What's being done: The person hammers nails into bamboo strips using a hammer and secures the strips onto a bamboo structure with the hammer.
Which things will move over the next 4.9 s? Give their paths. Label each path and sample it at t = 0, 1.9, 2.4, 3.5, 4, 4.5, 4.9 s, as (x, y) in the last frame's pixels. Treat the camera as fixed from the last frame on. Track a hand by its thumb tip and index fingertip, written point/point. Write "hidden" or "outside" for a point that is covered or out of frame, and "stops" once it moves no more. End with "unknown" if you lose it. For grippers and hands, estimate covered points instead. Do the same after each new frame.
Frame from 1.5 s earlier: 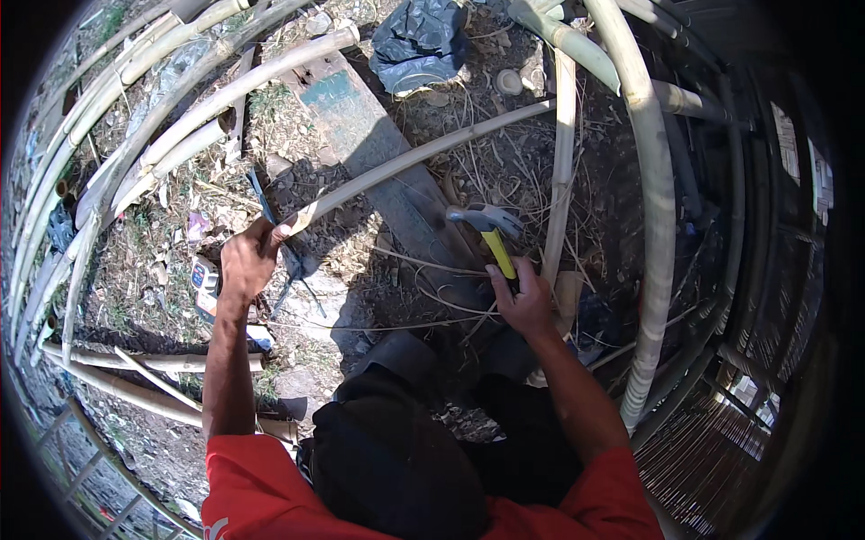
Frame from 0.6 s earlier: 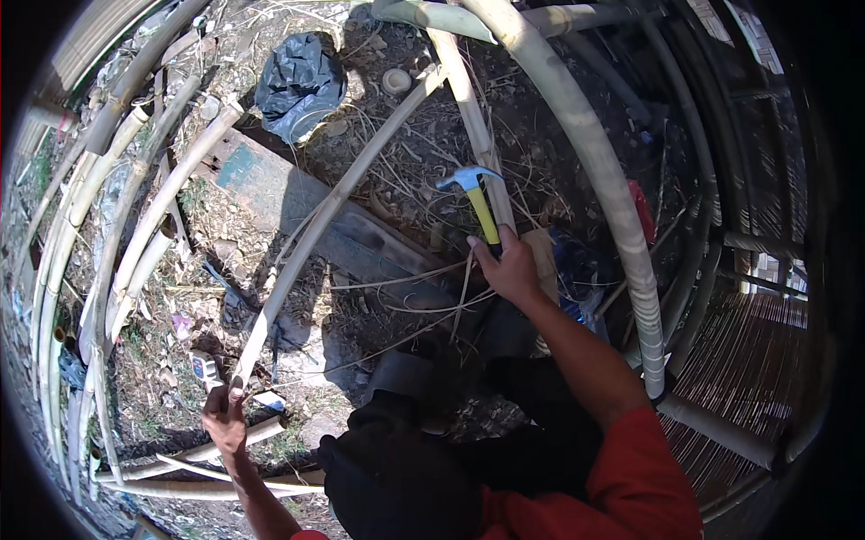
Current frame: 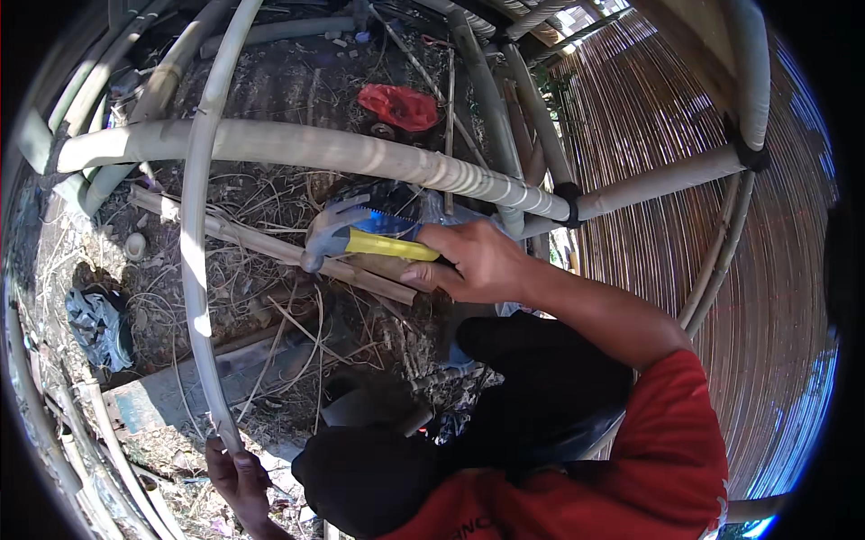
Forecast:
claw hammer with yellow and black handle: (376, 244) (543, 124) (544, 114) (530, 83) (538, 19) (535, 131) (583, 147)
long split bamboo strip: (195, 216) (403, 140) (528, 128) (538, 122) (581, 94) (467, 171) (570, 210)
left hand: (234, 447)/(238, 449) (434, 167)/(409, 165) (566, 165)/(549, 170) (570, 173)/(559, 180) (475, 182)/(458, 187) (353, 255)/(320, 302) (574, 256)/(521, 234)
right hand: (411, 278)/(428, 253) (541, 130)/(543, 132) (542, 124)/(549, 125) (527, 103)/(536, 101) (536, 29)/(527, 29) (551, 113)/(535, 117) (586, 135)/(582, 140)

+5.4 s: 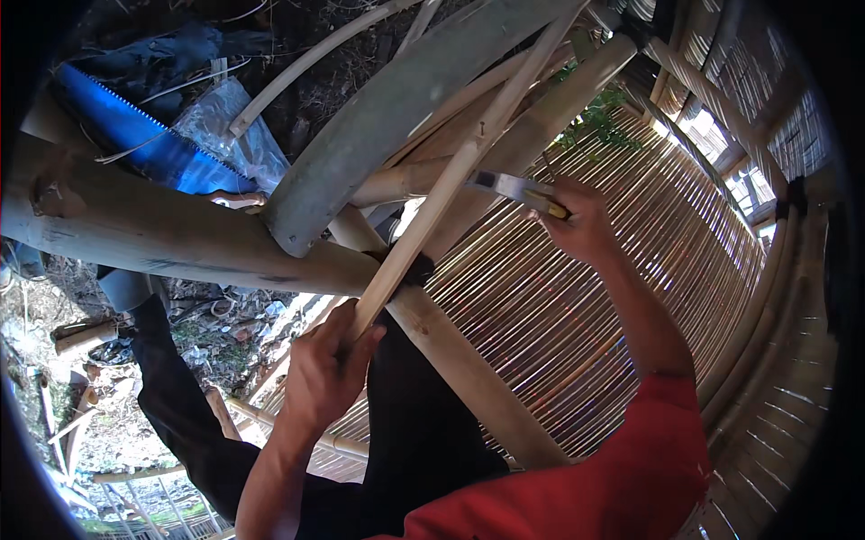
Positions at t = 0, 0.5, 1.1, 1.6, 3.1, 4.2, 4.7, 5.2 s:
claw hammer with yellow and black handle: (530, 197) (573, 131) (577, 101) (564, 91) (547, 89) (553, 97) (576, 108) (562, 110)
long split bamboo strip: (459, 169) (505, 170) (520, 167) (512, 153) (474, 166) (485, 167) (485, 173) (478, 170)
left hand: (378, 334)/(358, 307) (440, 296)/(427, 275) (455, 267)/(439, 251) (444, 246)/(427, 229) (413, 232)/(406, 223) (419, 234)/(406, 225) (432, 232)/(417, 224) (420, 235)/(407, 228)
right hand: (533, 215)/(529, 192) (538, 135)/(540, 154) (547, 116)/(553, 131) (537, 101)/(549, 123) (535, 98)/(550, 108) (531, 99)/(580, 115) (565, 101)/(568, 107) (541, 97)/(555, 109)

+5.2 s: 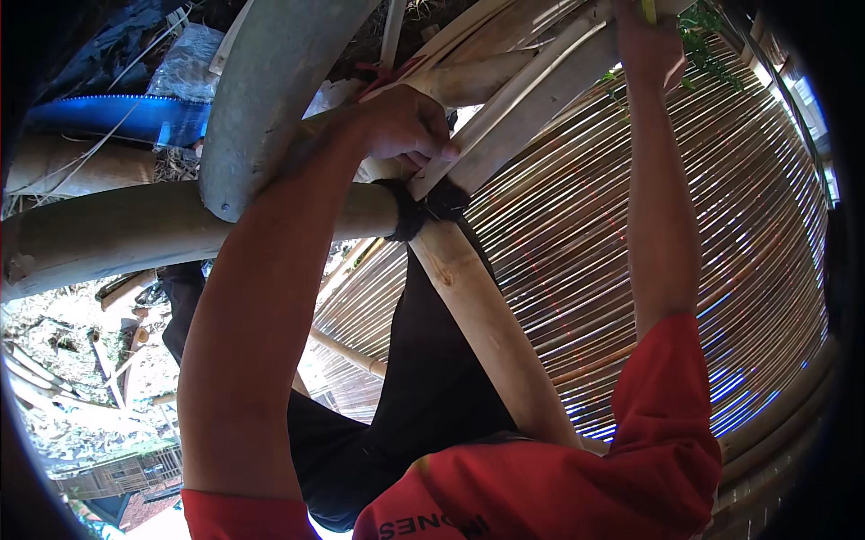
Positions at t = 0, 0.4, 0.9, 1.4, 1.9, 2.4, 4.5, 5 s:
claw hammer with yellow and black handle: (649, 11) (657, 16) (683, 93) outside outside (622, 4) (595, 6) (648, 57)
long split bamboo strip: (534, 74) (531, 85) (500, 78) (532, 38) (548, 82) (531, 76) (586, 53) (565, 61)
left hand: (453, 156)/(438, 147) (459, 159)/(449, 152) (528, 112)/(498, 115) (501, 27)/(508, 132) (521, 112)/(508, 105) (503, 106)/(489, 97) (490, 123)/(484, 120) (504, 118)/(492, 112)
right hand: outside/(640, 9) outside outside outside (595, 3)/(617, 20) (582, 5)/(592, 14) (586, 39)/(593, 57) (621, 98)/(638, 89)

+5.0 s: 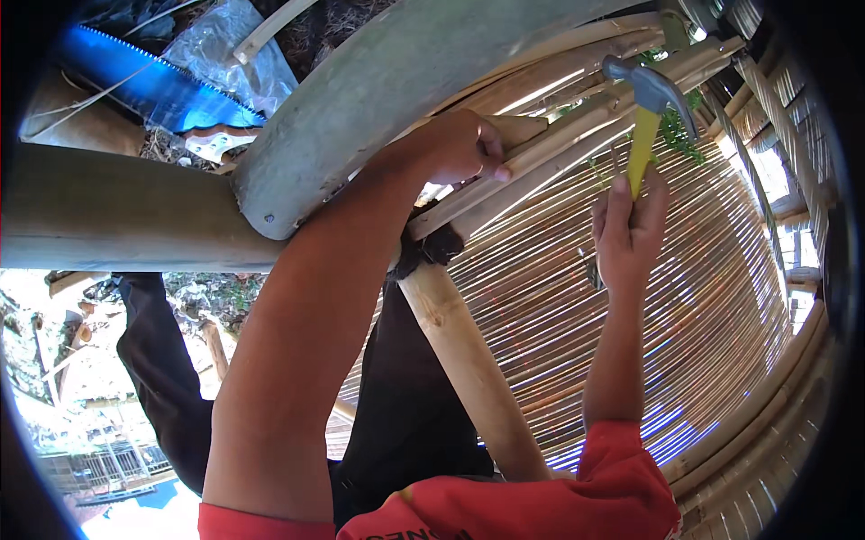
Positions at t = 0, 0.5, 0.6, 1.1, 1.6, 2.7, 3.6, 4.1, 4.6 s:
claw hammer with yellow and black handle: (642, 146) (492, 238) (477, 244) (458, 234) (461, 243) (599, 88) (474, 231) (589, 215) (776, 248)
long split bamboo strip: (568, 135) (571, 129) (568, 127) (567, 127) (572, 119) (558, 138) (568, 130) (555, 131) (612, 193)
left hand: (503, 177)/(491, 168) (508, 178)/(483, 169) (506, 177)/(477, 165) (497, 183)/(454, 154) (495, 186)/(462, 151) (540, 218)/(530, 161) (550, 205)/(535, 152) (545, 203)/(531, 157) (581, 241)/(577, 200)
right hand: (614, 177)/(625, 169) (534, 304)/(515, 245) (524, 308)/(501, 248) (516, 301)/(485, 244) (514, 307)/(485, 253) (567, 117)/(587, 116) (545, 292)/(515, 250) (569, 282)/(580, 242) (725, 248)/(704, 260)

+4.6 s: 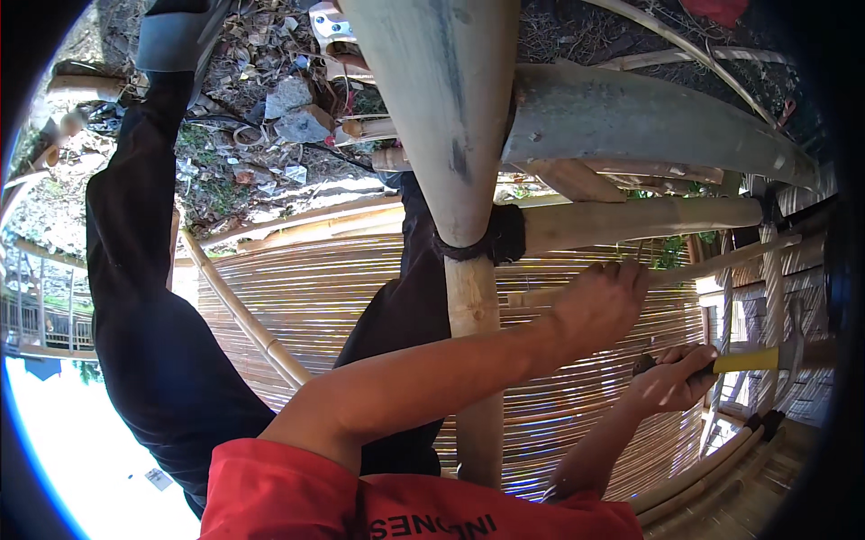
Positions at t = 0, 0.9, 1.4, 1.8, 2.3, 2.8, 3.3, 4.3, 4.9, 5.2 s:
claw hammer with yellow and black handle: (746, 360) (142, 343) hidden hidden hidden hidden hidden hidden hidden hidden
long split bamboo strip: (655, 278) (43, 298) hidden hidden hidden hidden hidden hidden hidden hidden
right hand: (713, 348)/(693, 352) (182, 478)/(195, 448) unknown

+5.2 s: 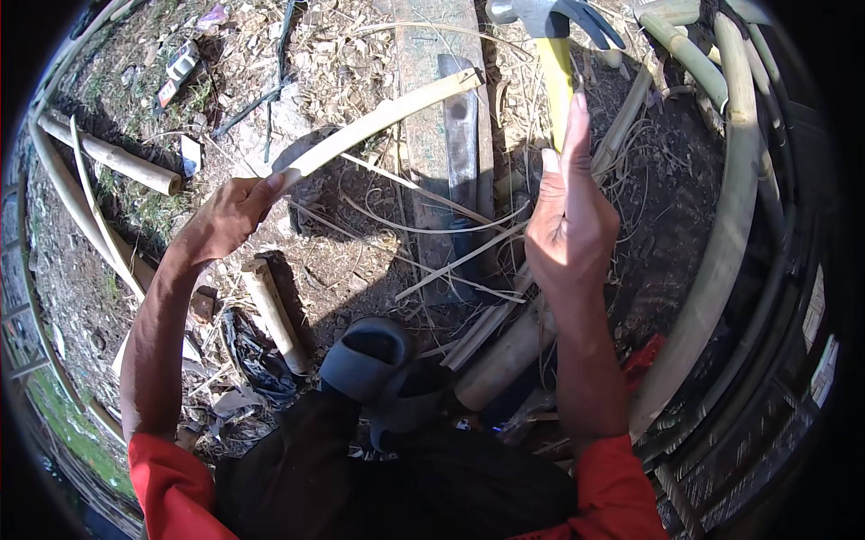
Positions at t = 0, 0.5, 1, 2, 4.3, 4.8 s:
claw hammer with yellow and black handle: (556, 78) (520, 91) (614, 89) (541, 72) (530, 105) (530, 86)
left hand: (275, 179)/(284, 186) (272, 181)/(281, 180) (279, 177)/(283, 177) (276, 185)/(287, 176) (268, 215)/(279, 199) (260, 189)/(267, 173)
right hand: (548, 165)/(582, 100) (534, 174)/(554, 99) (559, 173)/(607, 112) (520, 173)/(541, 100) (506, 179)/(526, 126) (536, 165)/(554, 103)

